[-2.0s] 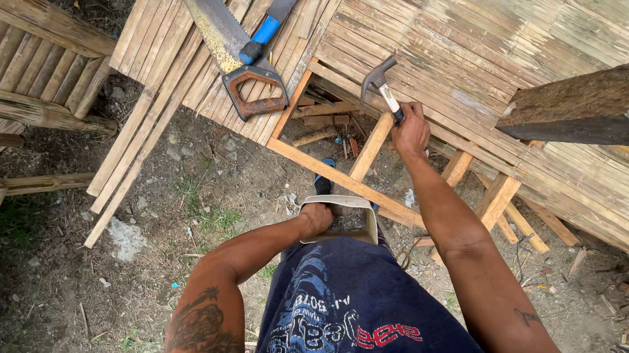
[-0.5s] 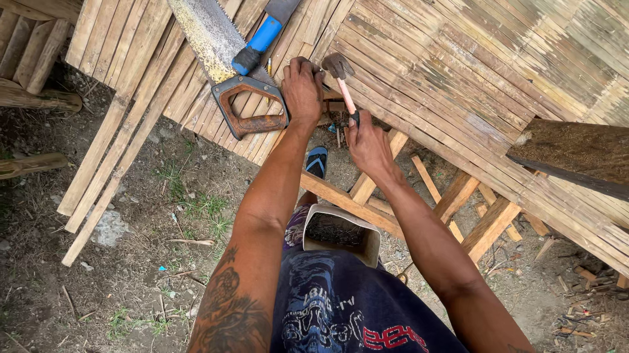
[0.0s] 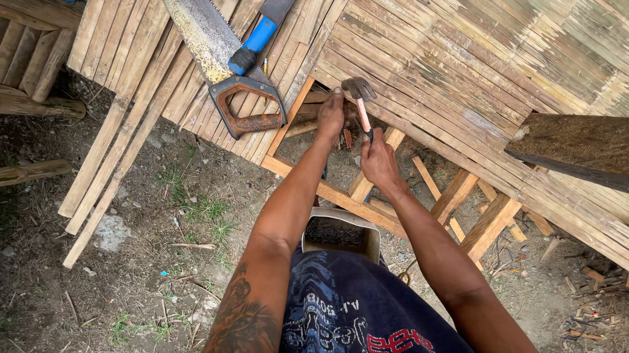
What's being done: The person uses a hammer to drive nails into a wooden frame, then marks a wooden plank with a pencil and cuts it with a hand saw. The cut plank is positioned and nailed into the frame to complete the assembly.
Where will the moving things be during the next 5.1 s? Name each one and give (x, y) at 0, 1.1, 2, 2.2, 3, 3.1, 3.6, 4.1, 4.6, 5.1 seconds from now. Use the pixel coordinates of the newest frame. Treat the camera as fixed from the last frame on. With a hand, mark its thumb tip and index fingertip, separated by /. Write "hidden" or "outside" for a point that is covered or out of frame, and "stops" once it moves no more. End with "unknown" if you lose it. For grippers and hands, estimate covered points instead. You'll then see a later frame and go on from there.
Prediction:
claw hammer: (363, 114) (341, 71) (388, 183) (401, 186) (441, 175) (448, 180) (443, 169) (424, 158) (475, 244) (425, 158)
left hand: (336, 87)/(344, 94) (346, 84)/(350, 88) (332, 248)/(329, 243) (344, 258)/(346, 252) (401, 134)/(402, 126) (401, 132)/(402, 125) (405, 147)/(387, 102) stops
right hand: (365, 137)/(368, 138) (350, 105)/(359, 103) (391, 205)/(394, 203) (399, 211)/(401, 205) (433, 206)/(432, 203) (439, 203)/(437, 197) (436, 197)/(437, 196) (427, 190)/(428, 189) (459, 226)/(455, 211) (422, 182)/(424, 185)

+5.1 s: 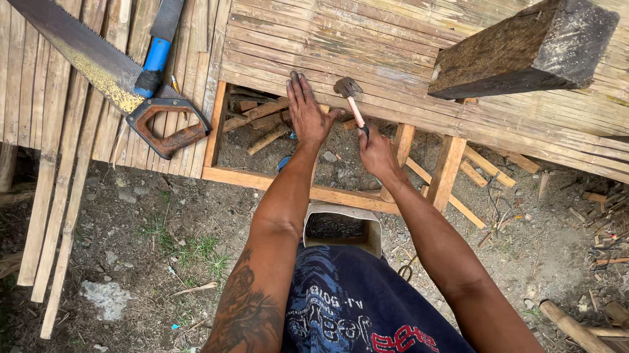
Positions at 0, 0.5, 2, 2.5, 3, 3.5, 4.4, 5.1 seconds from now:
claw hammer: (356, 111) (370, 155) (429, 123) (416, 104) (445, 108) (418, 126) (479, 154) (477, 140)
left hand: (339, 109)/(301, 71) (320, 222)/(319, 220) (378, 99)/(379, 93) (376, 99)/(377, 90) (343, 187)/(347, 188) (318, 217)/(313, 217) (429, 110)/(434, 104) (395, 125)/(412, 107)
right hand: (360, 133)/(367, 137) (368, 165)/(371, 169) (405, 149)/(406, 147) (398, 141)/(398, 151) (418, 137)/(414, 137) (405, 141)/(406, 144) (441, 174)/(438, 178) (445, 160)/(443, 167)

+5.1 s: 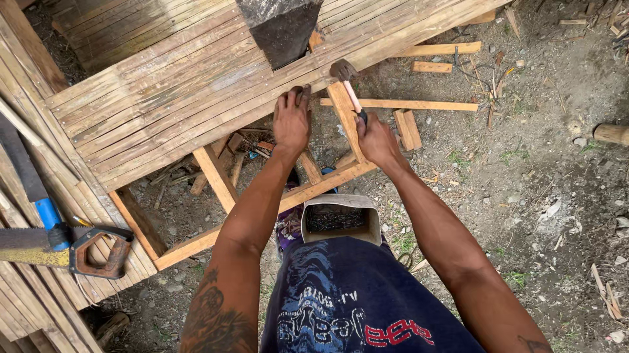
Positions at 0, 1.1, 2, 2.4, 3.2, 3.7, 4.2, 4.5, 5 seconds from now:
claw hammer: (352, 96) (255, 134) (81, 164) stops
hand saw: (39, 247) (39, 247) outside outside (197, 142) (345, 35) (299, 15) (291, 19) (287, 13)
blue-handled machete: (28, 176) (28, 176) outside outside stops
left hand: (306, 113)/(307, 88) (256, 158)/(253, 143) (94, 202)/(66, 203) (80, 200)/(65, 197) (182, 159)/(181, 147) outside (278, 27)/(272, 35) (274, 31)/(271, 46) (269, 37)/(267, 42)
right hand: (359, 118)/(367, 122) (297, 135)/(299, 126) (141, 219)/(135, 205) (163, 237)/(143, 236) (305, 164)/(306, 149) (353, 108)/(359, 104) (323, 118)/(329, 118) (320, 139)/(327, 138) (309, 122)/(313, 119)

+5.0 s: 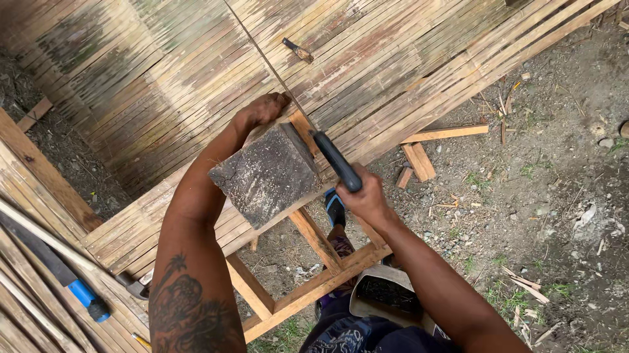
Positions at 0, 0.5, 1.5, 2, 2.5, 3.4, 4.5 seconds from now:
hand saw: (300, 108) (329, 143) (336, 129) (348, 153) (306, 73) (336, 152) (301, 107)
short bamboo strip: hidden hidden hidden (349, 68) (357, 63) (348, 50) hidden
left hand: (284, 94)/(283, 94) (376, 30)/(366, 16) (331, 73)/(326, 50) (336, 78)/(333, 67) (337, 74)/(339, 69) (348, 53)/(349, 44) (337, 119)/(333, 111)
right hand: (337, 177)/(340, 172) (329, 177)/(332, 172) (329, 161)/(333, 155) (356, 213)/(359, 191) (324, 171)/(329, 158) (349, 193)/(352, 188) (321, 176)/(329, 167)

